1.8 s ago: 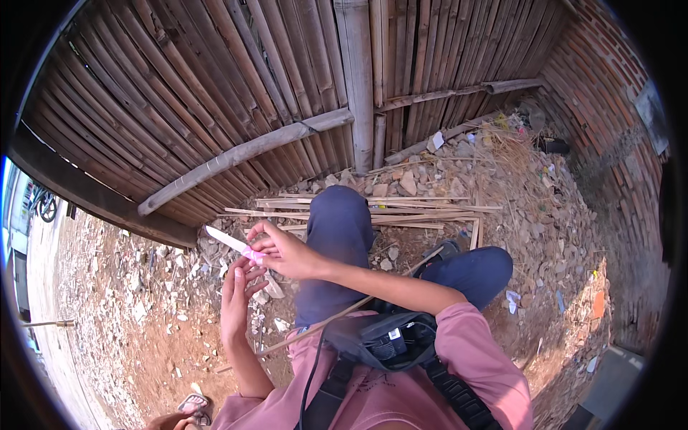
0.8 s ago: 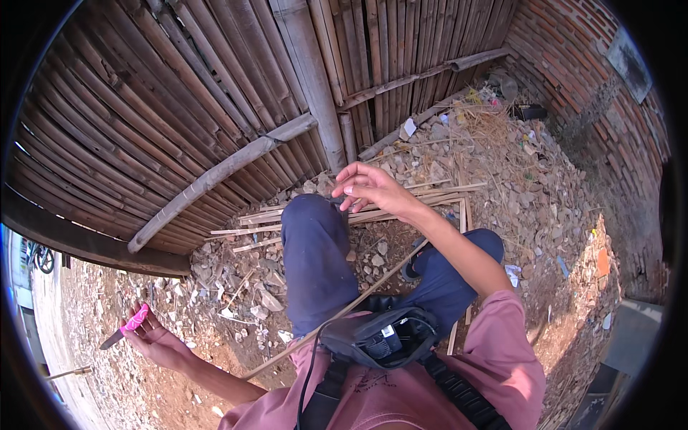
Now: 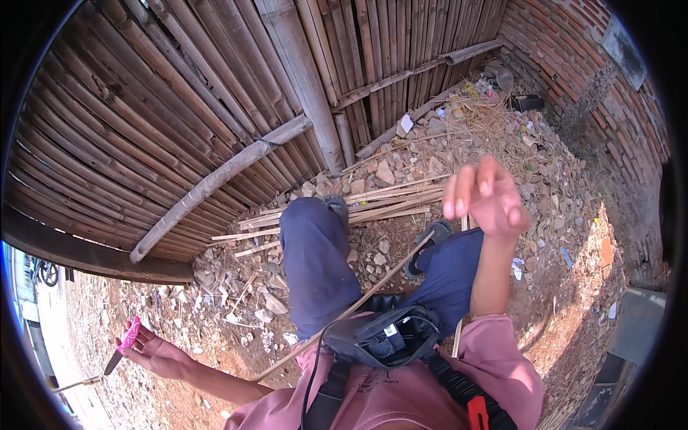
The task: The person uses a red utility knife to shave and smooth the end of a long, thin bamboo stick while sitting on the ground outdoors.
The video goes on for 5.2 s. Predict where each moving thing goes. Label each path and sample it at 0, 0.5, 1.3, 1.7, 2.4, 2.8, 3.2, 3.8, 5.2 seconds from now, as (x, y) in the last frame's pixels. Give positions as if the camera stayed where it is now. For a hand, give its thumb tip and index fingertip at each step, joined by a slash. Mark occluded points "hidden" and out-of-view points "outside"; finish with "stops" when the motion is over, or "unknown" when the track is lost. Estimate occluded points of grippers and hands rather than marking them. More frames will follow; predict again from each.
pink-handled knife: (123, 346) (161, 297) (356, 225) (347, 228) (227, 193) (266, 263) (268, 267) hidden hidden
red utility knife: (478, 414) (478, 414) (534, 411) (460, 211) (454, 215) (448, 216) (443, 210) (380, 169) (390, 191)
left hand: (122, 350)/(122, 336) (163, 299)/(162, 286) (360, 238)/(366, 233) (345, 233)/(355, 227) (222, 199)/(225, 196) (268, 268)/(268, 270) (262, 262)/(256, 260) (390, 166)/(399, 157) (396, 181)/(414, 187)

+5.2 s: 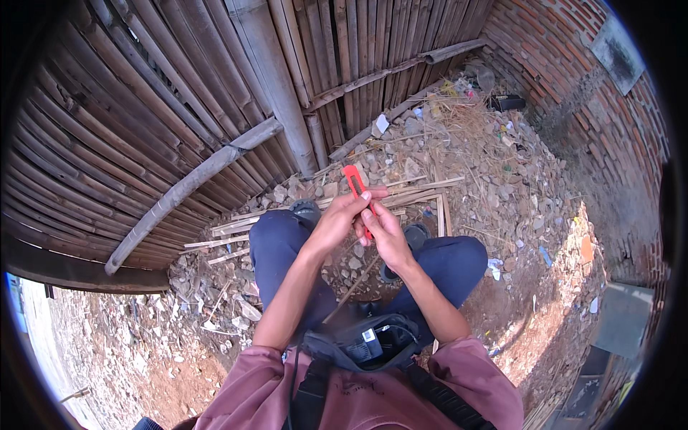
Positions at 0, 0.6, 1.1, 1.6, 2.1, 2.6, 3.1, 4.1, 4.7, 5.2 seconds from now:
pink-handled knife: hidden (257, 275) (257, 275) (258, 275) (229, 273) (117, 305) (88, 382) hidden hidden hidden
red utility knife: (360, 200) (439, 186) (428, 191) (416, 194) (418, 195) (419, 195) (418, 194) (426, 201) (422, 205) (434, 207)
long thin bamboo stick: (346, 297) (346, 297) (346, 297) (346, 297) (346, 297) (346, 297) (346, 297) (346, 297) (330, 302) (347, 288)
left hand: (366, 194)/(385, 198) (210, 203)/(225, 201) (258, 285)/(241, 285) (262, 285)/(248, 289) (234, 271)/(229, 274) (100, 311)/(104, 297) unknown
right hand: (364, 210)/(352, 207) (444, 193)/(424, 193) (432, 195)/(419, 201) (421, 197)/(408, 204) (421, 197)/(407, 203) (422, 198)/(407, 203) (422, 198)/(407, 203) (426, 201)/(414, 193) (428, 201)/(411, 211) (435, 201)/(424, 213)

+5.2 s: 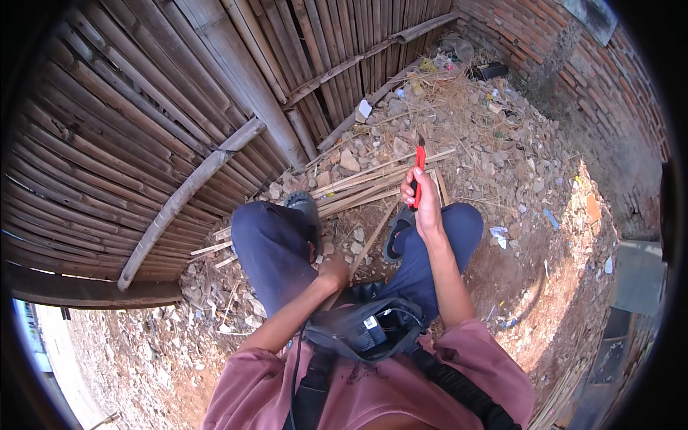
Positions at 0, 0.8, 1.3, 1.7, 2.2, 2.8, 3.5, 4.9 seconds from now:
red utility knife: (418, 174) (415, 143) (403, 80) (363, 147) (346, 166) (346, 168) (348, 168) (371, 139)
long thin bamboo stick: (350, 271) (371, 182) (355, 123) (353, 92) (338, 97) (344, 100) (344, 100) (282, 121)
left hand: (347, 279)/(341, 274) (348, 209)/(364, 206) (318, 201)/(323, 210) (322, 161)/(331, 174) (317, 167)/(330, 178) (320, 173)/(325, 182) (329, 177)/(323, 190) (286, 180)/(290, 192)
right hand: (417, 169)/(409, 182) (394, 140)/(377, 144) (405, 77)/(395, 71) (355, 154)/(365, 145) (342, 176)/(342, 154) (339, 177)/(349, 162) (337, 176)/(354, 160) (373, 131)/(354, 122)

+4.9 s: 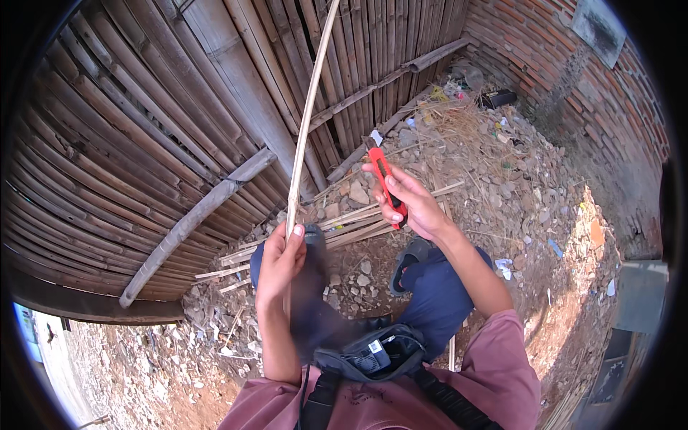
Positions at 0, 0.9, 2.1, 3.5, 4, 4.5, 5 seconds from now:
red utility knife: (387, 186) (385, 181) (357, 225) (361, 228) (359, 219) (378, 207) (362, 226)
long thin bamboo stick: (298, 164) (289, 166) (345, 149) (361, 152) (356, 147) (353, 146) (359, 153)
left hand: (300, 224)/(303, 236) (292, 228)/(296, 242) (330, 235)/(333, 240) (340, 244)/(337, 252) (336, 240)/(336, 252) (327, 244)/(332, 261) (337, 247)/(334, 253)
right hand: (391, 179)/(370, 167) (386, 197)/(373, 156) (349, 236)/(355, 219) (350, 237)/(364, 226) (360, 206)/(373, 200) (367, 214)/(374, 203) (351, 236)/(364, 222)

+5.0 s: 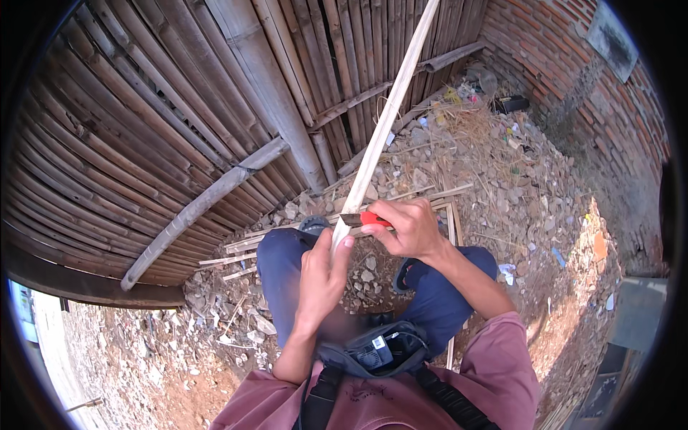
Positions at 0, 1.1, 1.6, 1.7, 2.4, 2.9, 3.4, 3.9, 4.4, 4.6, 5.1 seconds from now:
red utility knife: (374, 219) (480, 108) (377, 204) (372, 211) (372, 211) (442, 133) (382, 206) (381, 205) (425, 152) (417, 155) (456, 163)
long thin bamboo stick: (375, 146) (370, 137) (358, 134) (368, 135) (376, 139) (379, 144) (368, 138) (383, 141) (401, 147) (395, 150) (366, 165)
left hand: (348, 238)/(344, 245) (336, 249)/(332, 264) (328, 237)/(332, 254) (335, 237)/(337, 252) (341, 237)/(342, 253) (339, 253)/(337, 269) (334, 242)/(331, 255) (341, 249)/(335, 262) (344, 271)/(337, 283) (334, 277)/(329, 291) (308, 297)/(304, 305)
right hand: (362, 228)/(376, 216) (456, 110)/(455, 119) (365, 214)/(373, 199) (361, 220)/(370, 204) (362, 220)/(373, 208) (419, 140)/(423, 142) (369, 215)/(381, 203) (367, 214)/(384, 203) (409, 153)/(420, 154) (407, 157)/(416, 155) (454, 161)/(460, 165)

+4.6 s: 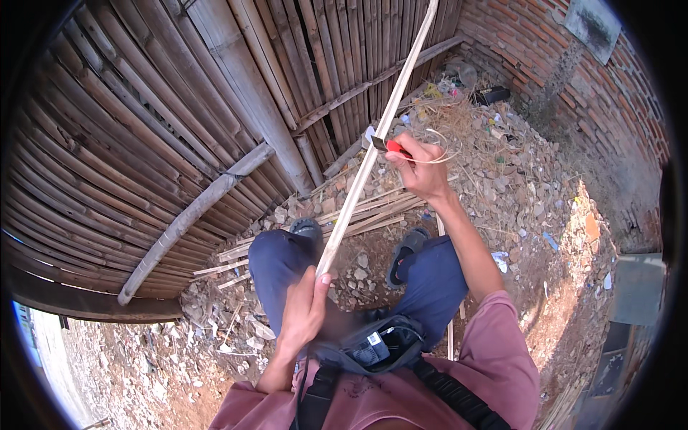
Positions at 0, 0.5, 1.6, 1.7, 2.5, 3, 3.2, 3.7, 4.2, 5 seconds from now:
red utility knife: (397, 148) (438, 155) (476, 196) (473, 214) (435, 243) (415, 217) (416, 220) (441, 234) (429, 223) (432, 226)
long thin bamboo stick: (375, 145) (348, 162) (352, 151) (366, 155) (413, 189) (413, 189) (411, 191) (415, 187) (413, 182) (407, 181)
left hand: (326, 273)/(322, 287) (301, 295)/(298, 304) (327, 250)/(323, 262) (334, 250)/(328, 260) (361, 265)/(349, 271) stops
right hand: (387, 151)/(396, 148) (436, 154)/(443, 157) (475, 199)/(473, 194) (471, 202)/(467, 200) (437, 238)/(436, 244) (414, 229)/(409, 206) (420, 234)/(410, 210) (444, 217)/(431, 226) (429, 222)/(427, 230) (440, 240)/(431, 222)

